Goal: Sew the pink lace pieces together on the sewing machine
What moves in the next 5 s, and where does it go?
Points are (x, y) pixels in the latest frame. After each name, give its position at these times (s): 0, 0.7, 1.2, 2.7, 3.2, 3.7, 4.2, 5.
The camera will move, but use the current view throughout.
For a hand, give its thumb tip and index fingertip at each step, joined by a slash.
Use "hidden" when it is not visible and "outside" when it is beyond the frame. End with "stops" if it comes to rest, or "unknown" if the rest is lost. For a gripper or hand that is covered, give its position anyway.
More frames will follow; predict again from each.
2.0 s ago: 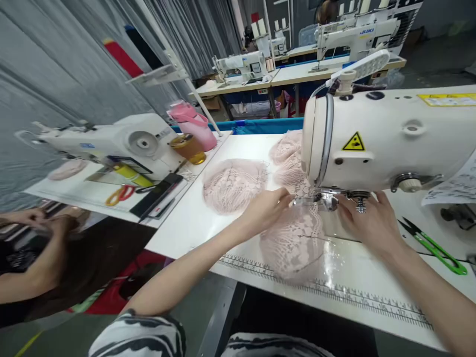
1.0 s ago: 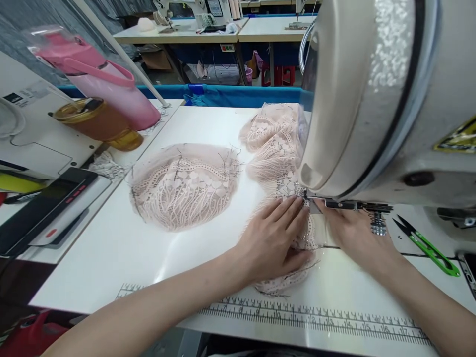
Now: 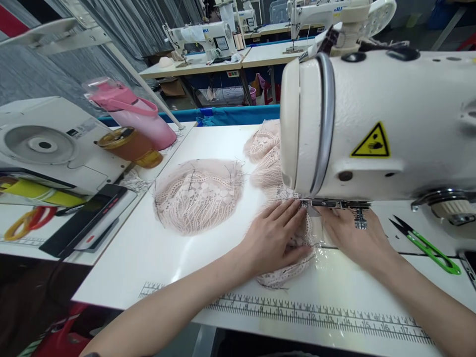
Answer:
pink lace piece: (286, 238) (282, 226) (288, 216) (281, 209) (282, 209) (285, 208) (278, 205) (279, 203)
left hand: (312, 251)/(306, 210) (277, 289)/(281, 282) (304, 261)/(298, 248) (297, 240)/(299, 233) (302, 242)/(304, 228) (302, 238)/(309, 225) (289, 232)/(296, 228) (295, 233)/(302, 213)
right hand: (328, 215)/(314, 209) (326, 246)/(315, 247) (322, 248)/(316, 249) (319, 245)/(306, 246) (321, 238)/(310, 237) (323, 231)/(313, 228) (314, 235)/(299, 236) (318, 226)/(303, 223)

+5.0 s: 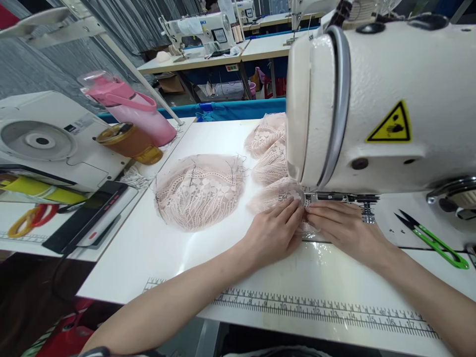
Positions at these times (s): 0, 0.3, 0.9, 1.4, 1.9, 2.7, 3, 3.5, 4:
left hand: (298, 228)/(305, 208) (303, 229)/(308, 211) (305, 228)/(312, 214) (294, 224)/(300, 217) (291, 224)/(305, 212) (290, 227)/(302, 206) (294, 228)/(302, 205) (300, 232)/(309, 209) (298, 233)/(310, 213)
right hand: (321, 221)/(306, 218) (323, 219)/(311, 214) (323, 215)/(311, 208) (319, 221)/(305, 217) (318, 224)/(305, 228) (318, 223)/(306, 223) unknown

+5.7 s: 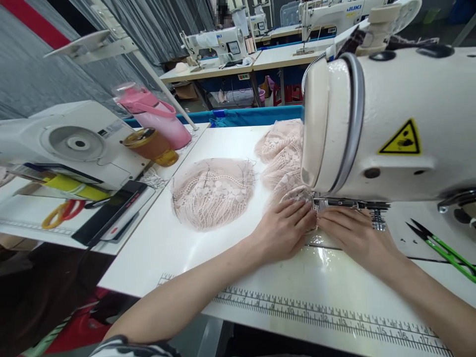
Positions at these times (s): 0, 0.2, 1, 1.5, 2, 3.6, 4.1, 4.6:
pink lace piece: (213, 193) (213, 193) (213, 193) (213, 193) (213, 193) (213, 193) (212, 192) (302, 275)

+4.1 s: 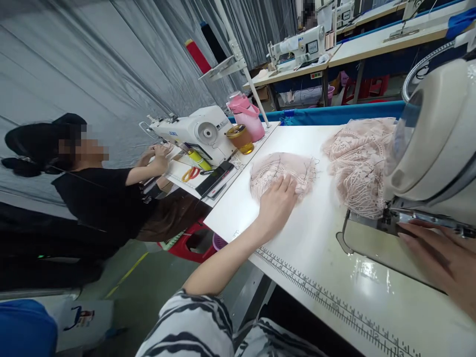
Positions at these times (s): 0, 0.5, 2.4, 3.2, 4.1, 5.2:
pink lace piece: (283, 177) (362, 269) (357, 227) (370, 221) (354, 210) (352, 210)
left hand: (296, 193)/(296, 180) (370, 284)/(372, 278) (377, 237)/(389, 220) (341, 236)/(340, 236) (360, 238)/(387, 228) (360, 241)/(378, 216)

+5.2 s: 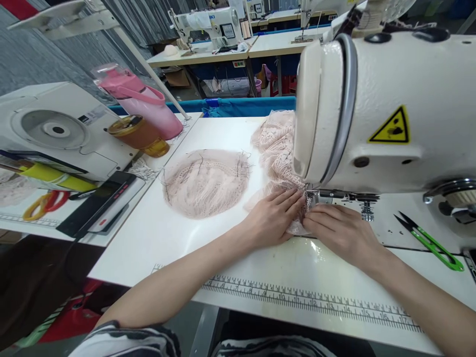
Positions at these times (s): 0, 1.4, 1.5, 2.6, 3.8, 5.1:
pink lace piece: (281, 203) (282, 199) (281, 198) (284, 197) (280, 189) (281, 195)
left hand: (295, 227)/(305, 200) (297, 225)/(308, 209) (296, 224)/(308, 208) (300, 227)/(307, 206) (298, 215)/(300, 211) (295, 238)/(310, 208)

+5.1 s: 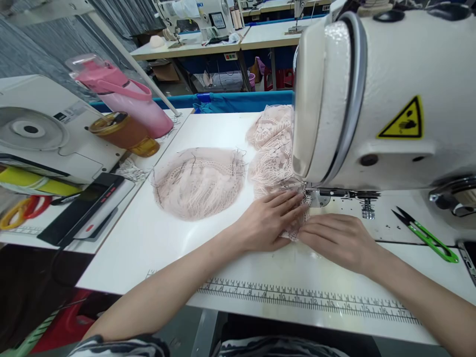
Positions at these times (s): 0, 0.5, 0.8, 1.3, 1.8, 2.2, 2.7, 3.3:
left hand: (294, 236)/(308, 206) (293, 234)/(309, 206) (295, 233)/(309, 204) (300, 230)/(310, 203) (302, 228)/(314, 207) (301, 223)/(303, 222) (296, 217)/(300, 214) (298, 222)/(307, 203)
right hand: (308, 235)/(302, 238) (307, 235)/(299, 238) (310, 232)/(302, 235) (326, 222)/(315, 229) (323, 216)/(318, 218) (321, 221)/(311, 225) (318, 218)/(307, 219) (322, 210)/(310, 209)

